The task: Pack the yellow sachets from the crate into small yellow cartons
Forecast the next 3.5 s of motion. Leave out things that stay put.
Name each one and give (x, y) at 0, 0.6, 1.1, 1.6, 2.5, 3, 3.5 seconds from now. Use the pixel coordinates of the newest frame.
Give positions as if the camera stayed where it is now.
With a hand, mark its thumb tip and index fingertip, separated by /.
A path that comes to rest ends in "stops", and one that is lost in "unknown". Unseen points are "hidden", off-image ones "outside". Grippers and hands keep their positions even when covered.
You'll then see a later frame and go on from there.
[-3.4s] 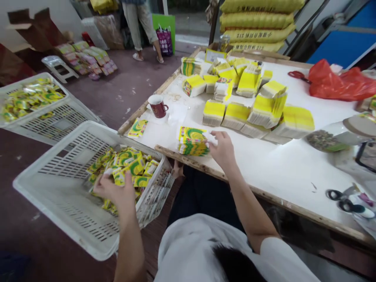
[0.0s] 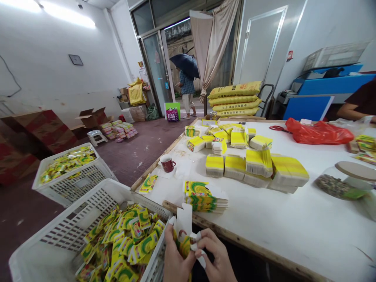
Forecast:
small yellow carton: (184, 233) (194, 242) (200, 247) (192, 236) (192, 236) (195, 237) hidden
left hand: (195, 244)/(174, 223) (199, 249)/(182, 231) (209, 264)/(202, 238) (190, 240)/(183, 231) (187, 231)/(183, 225) (188, 231)/(185, 226) unknown
right hand: (200, 246)/(196, 249) (207, 238)/(187, 236) (192, 254)/(187, 225) (206, 237)/(197, 219) (204, 241)/(195, 223) (207, 246)/(201, 233) (201, 226)/(202, 204)

